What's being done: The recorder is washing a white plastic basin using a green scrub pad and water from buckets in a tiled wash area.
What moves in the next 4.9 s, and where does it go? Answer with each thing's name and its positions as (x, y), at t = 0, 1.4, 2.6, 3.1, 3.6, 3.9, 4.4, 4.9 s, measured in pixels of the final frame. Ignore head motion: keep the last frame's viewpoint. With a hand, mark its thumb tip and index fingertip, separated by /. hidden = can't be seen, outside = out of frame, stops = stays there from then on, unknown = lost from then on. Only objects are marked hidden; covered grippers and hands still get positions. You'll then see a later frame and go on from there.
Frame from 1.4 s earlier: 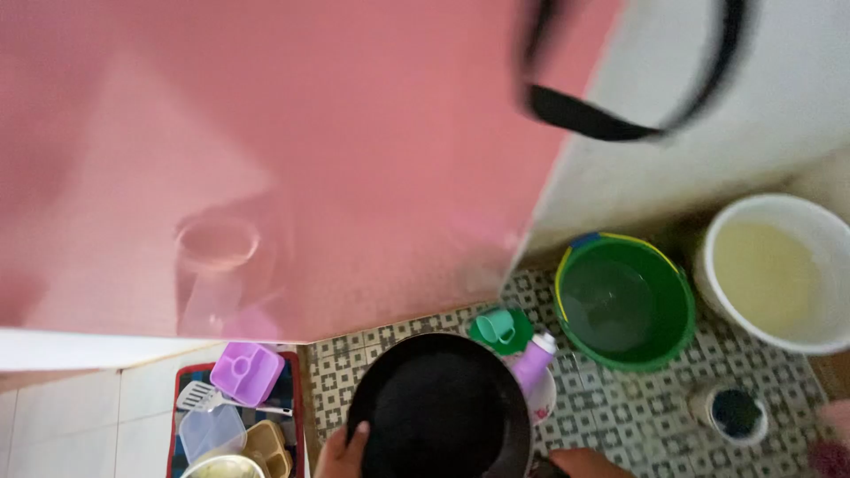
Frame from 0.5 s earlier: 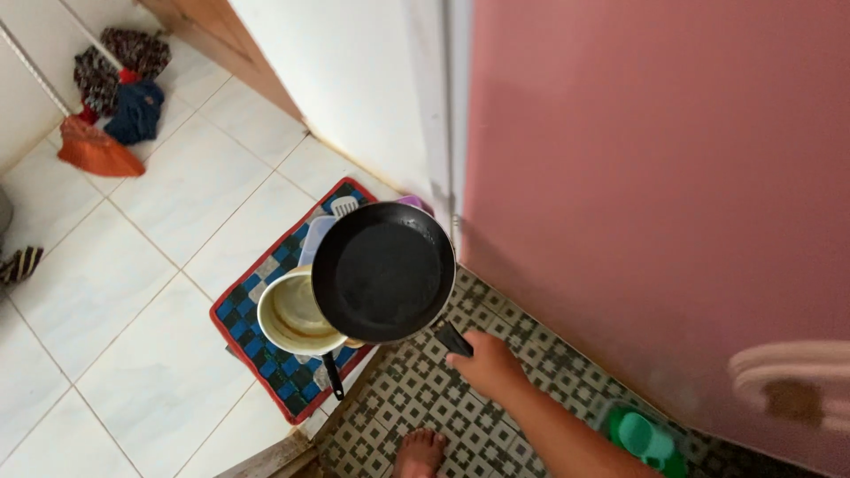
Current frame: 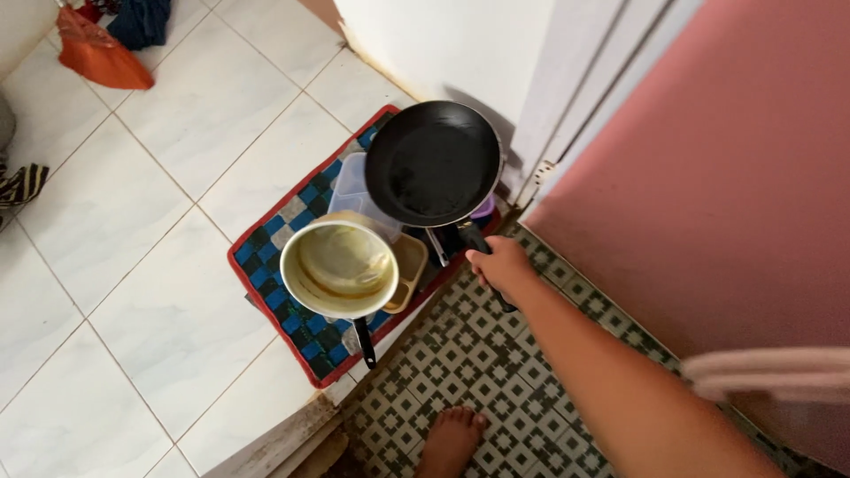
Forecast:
black frying pan: (433, 163) (416, 172) (475, 149) stops
stack of dishes with purple bottle and green cup: outside outside outside outside (682, 446) (578, 382) (550, 326) (550, 326)
left hand: (479, 421)/(469, 424) (493, 437)/(484, 430) (492, 433)/(485, 419) (497, 429)/(490, 419) (496, 429)/(489, 421) (495, 438)/(486, 420) (501, 431)/(486, 426) outside
right hand: (469, 254)/(472, 261) (484, 275)/(502, 270) unknown

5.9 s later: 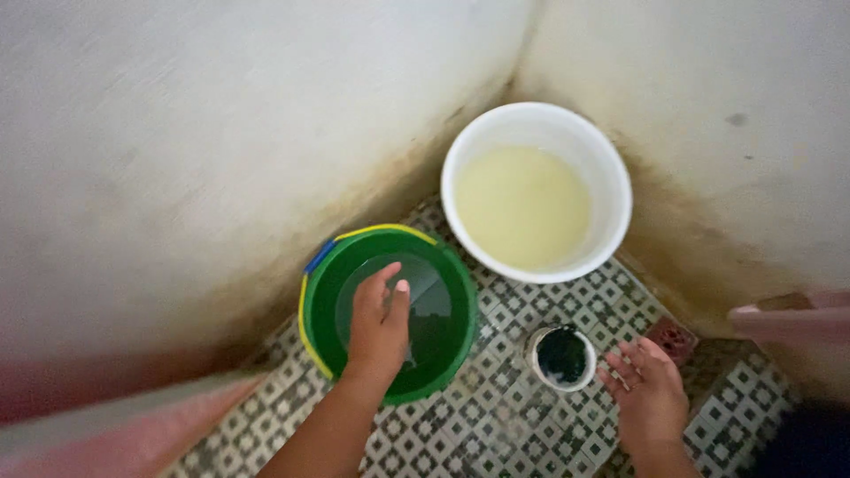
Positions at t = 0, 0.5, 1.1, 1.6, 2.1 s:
white plastic basin: (535, 193) (535, 193) (499, 193) (547, 204) (521, 212)
small white soap tub: (560, 358) (560, 358) (539, 353) (617, 387) (810, 455)
dark green scrub pad: (562, 356) (562, 356) (562, 356) (623, 379) (838, 457)
left hand: (404, 282)/(399, 264) (421, 275)/(404, 243) (431, 224)/(419, 214) (448, 219)/(446, 206) (461, 223)/(460, 216)
right hand: (646, 343)/(646, 341) (620, 357)/(622, 360) (551, 360)/(593, 352) (645, 404)/(642, 394) outside

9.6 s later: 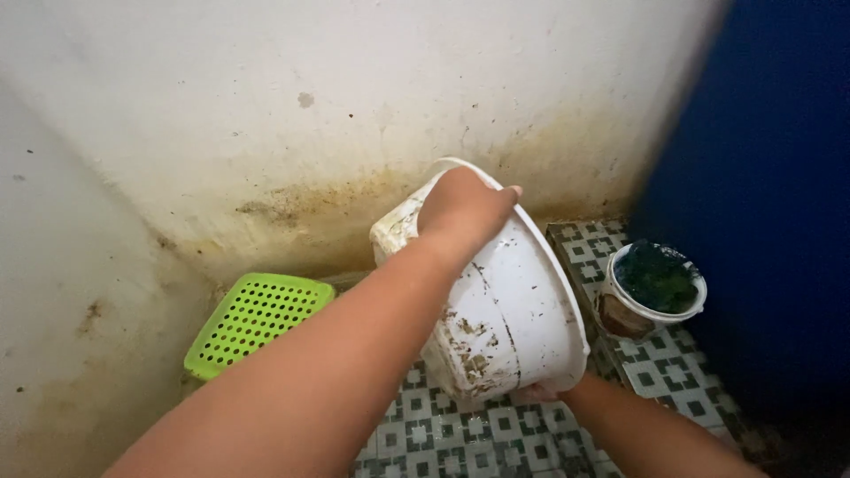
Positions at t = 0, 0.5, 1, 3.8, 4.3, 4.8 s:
white plastic basin: (483, 289) (437, 307) (337, 321) hidden hidden (409, 315)
dark green scrub pad: (656, 278) (656, 278) (656, 278) (361, 318) (334, 357) (388, 344)
left hand: (516, 193)/(490, 216) (451, 246)/(433, 260) (302, 436)/(281, 415) unknown
right hand: (510, 344)/(495, 346) (491, 325)/(476, 330) (460, 235)/(456, 224) (359, 352)/(370, 305) (359, 393)/(368, 334) (414, 331)/(435, 303)

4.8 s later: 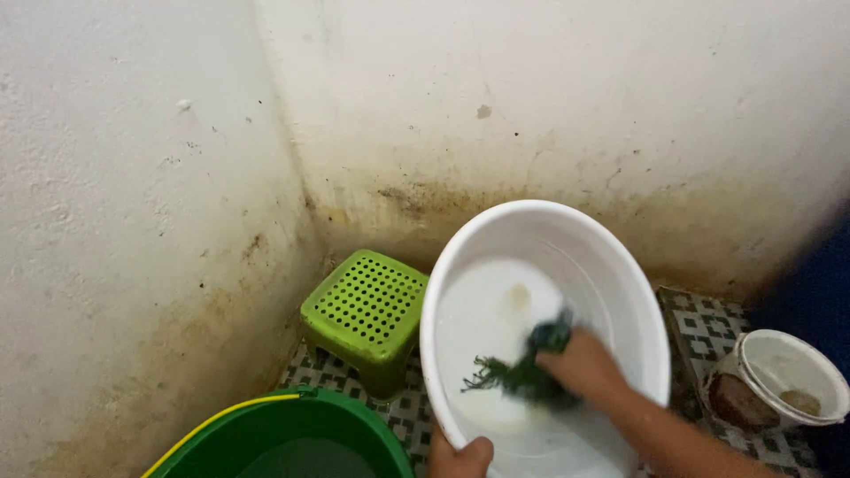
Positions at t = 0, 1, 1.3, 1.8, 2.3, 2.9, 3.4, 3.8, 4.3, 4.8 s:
white plastic basin: (545, 343) (587, 369) (538, 350) (481, 335) (507, 323) (477, 348) (574, 405) (564, 406) (545, 354) (593, 384)
dark green scrub pad: (538, 362) (528, 307) (448, 380) (501, 426) (535, 418) (496, 449) (550, 333) (532, 325) (575, 314) (503, 335)
left hand: (476, 471)/(454, 422) (487, 456)/(477, 413) (483, 450)/(477, 413) (435, 422)/(406, 368) (424, 404)/(404, 344) (414, 402)/(381, 368) (441, 430)/(444, 355) (431, 425)/(441, 369) (420, 392)/(413, 348) (472, 410)/(467, 384)
right hand: (540, 358)/(562, 339) (512, 338)/(518, 291) (458, 358)/(442, 370) (491, 451)/(485, 420) (562, 442)/(529, 418) (528, 470)/(496, 439) (574, 364)/(551, 350) (537, 353)/(535, 347) (552, 369)/(559, 327) (489, 335)/(504, 311)

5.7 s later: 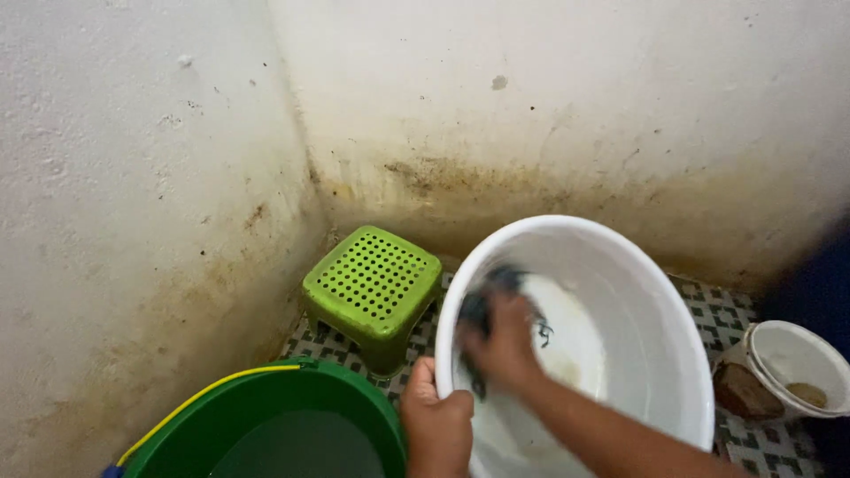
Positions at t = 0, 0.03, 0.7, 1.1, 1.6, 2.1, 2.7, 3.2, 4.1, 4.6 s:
white plastic basin: (574, 358) (573, 360) (524, 328) (574, 347) (575, 372) (591, 366) (594, 350) (629, 398) (573, 330) (601, 341)
dark green scrub pad: (487, 312) (481, 326) (478, 381) (495, 278) (519, 356) (612, 287) (583, 427) (555, 319) (528, 394) (625, 315)
left hand: (461, 394)/(454, 374) (459, 393)/(452, 373) (431, 359)/(419, 338) (468, 388)/(458, 360) (490, 387)/(490, 357) (526, 415)/(523, 340) (501, 370)/(502, 322) (513, 410)/(519, 366) (483, 367)/(472, 340) (537, 403)/(550, 386)
right hand: (474, 338)/(495, 296) (477, 358)/(490, 312) (500, 421)/(459, 373) (482, 323)/(482, 267) (524, 311)/(494, 315) (623, 233)/(610, 265) (588, 438)/(570, 404) (563, 347)/(536, 299) (531, 424)/(518, 379) (617, 269)/(603, 285)

